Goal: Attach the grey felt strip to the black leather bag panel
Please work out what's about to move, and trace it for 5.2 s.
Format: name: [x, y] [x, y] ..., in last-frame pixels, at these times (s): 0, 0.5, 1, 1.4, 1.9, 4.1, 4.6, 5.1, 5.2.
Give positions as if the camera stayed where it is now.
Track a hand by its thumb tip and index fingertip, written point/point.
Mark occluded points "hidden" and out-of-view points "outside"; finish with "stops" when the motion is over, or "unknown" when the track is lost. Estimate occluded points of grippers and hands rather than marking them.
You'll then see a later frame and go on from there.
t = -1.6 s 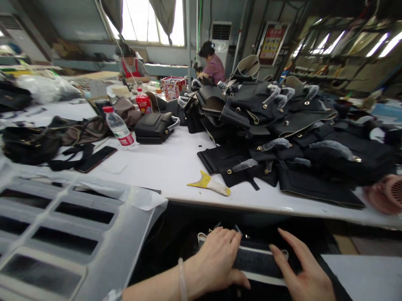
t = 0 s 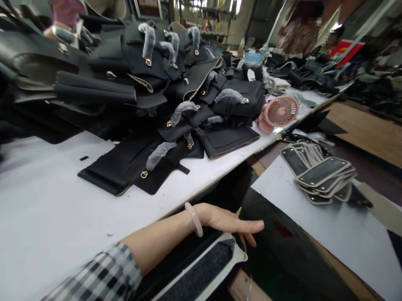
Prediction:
yellow forked scraper tool: hidden hidden hidden [257, 274] [250, 273] [220, 211] [212, 211] [210, 212] [215, 212]
black leather bag with grey felt strip: [200, 276] [197, 280] [186, 288] [190, 284] [198, 276] [200, 275] [208, 263] stops
left hand: [266, 227]/[256, 249] [242, 273]/[257, 249] [242, 266]/[253, 237] [243, 261]/[251, 231] [237, 256]/[252, 226] [227, 226]/[228, 239] [225, 227]/[228, 239] [223, 232]/[222, 248] [223, 233]/[224, 248]

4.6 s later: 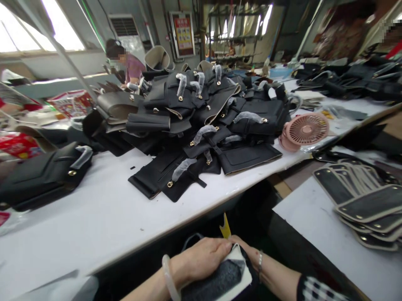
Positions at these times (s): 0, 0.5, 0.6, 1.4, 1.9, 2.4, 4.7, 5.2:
yellow forked scraper tool: [225, 228] [224, 228] [229, 229] [251, 248] [254, 258] [254, 269] hidden hidden
black leather bag with grey felt strip: [217, 280] [217, 283] [217, 282] [207, 294] [209, 293] [204, 300] hidden hidden
left hand: [233, 243]/[237, 258] [231, 248]/[230, 265] [231, 250]/[232, 266] [230, 247]/[237, 230] [230, 245]/[237, 243] [232, 253]/[238, 247] unknown
right hand: [221, 232]/[221, 243] [217, 234]/[223, 243] [225, 235]/[231, 238] [232, 228]/[243, 233] [232, 230]/[242, 235] [235, 239]/[246, 244] unknown

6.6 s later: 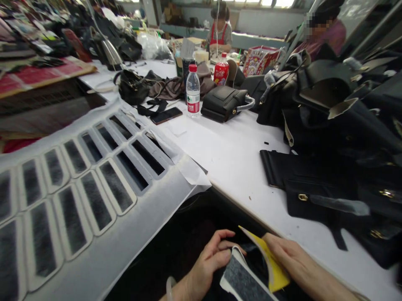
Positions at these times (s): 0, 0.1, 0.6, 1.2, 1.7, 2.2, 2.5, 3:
yellow forked scraper tool: [271, 264] [263, 263] [243, 247] [245, 250] [247, 257] [251, 280] [258, 290] [258, 252]
black leather bag with grey felt strip: [246, 284] [244, 284] [241, 278] [239, 275] [238, 280] outside outside [256, 295]
left hand: [231, 253]/[234, 237] [230, 251]/[232, 233] [228, 251]/[220, 219] [232, 253]/[233, 248] [229, 257]/[225, 265] [229, 244]/[233, 267] [232, 254]/[243, 254] [234, 261]/[248, 262]
right hand: [264, 238]/[265, 255] [253, 230]/[262, 249] [222, 227]/[236, 230] [222, 231]/[235, 232] [225, 235]/[237, 238] [232, 241]/[243, 254] [242, 250]/[252, 268] [259, 238]/[239, 237]

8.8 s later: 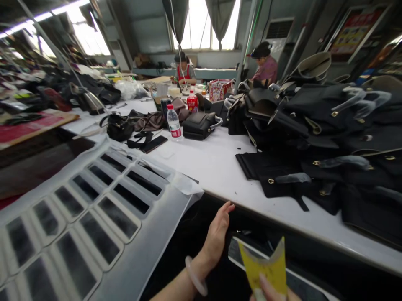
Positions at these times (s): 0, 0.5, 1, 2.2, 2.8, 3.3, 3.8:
yellow forked scraper tool: hidden [233, 179] [241, 183] stops
black leather bag with grey felt strip: [290, 278] [268, 269] [278, 281] [281, 284] [277, 278] [280, 283] [284, 286]
left hand: [227, 215]/[231, 205] [238, 272]/[231, 230] [225, 257]/[227, 231] [228, 258]/[227, 233] [229, 246]/[228, 232] [233, 235]/[238, 230] [235, 237]/[241, 235]

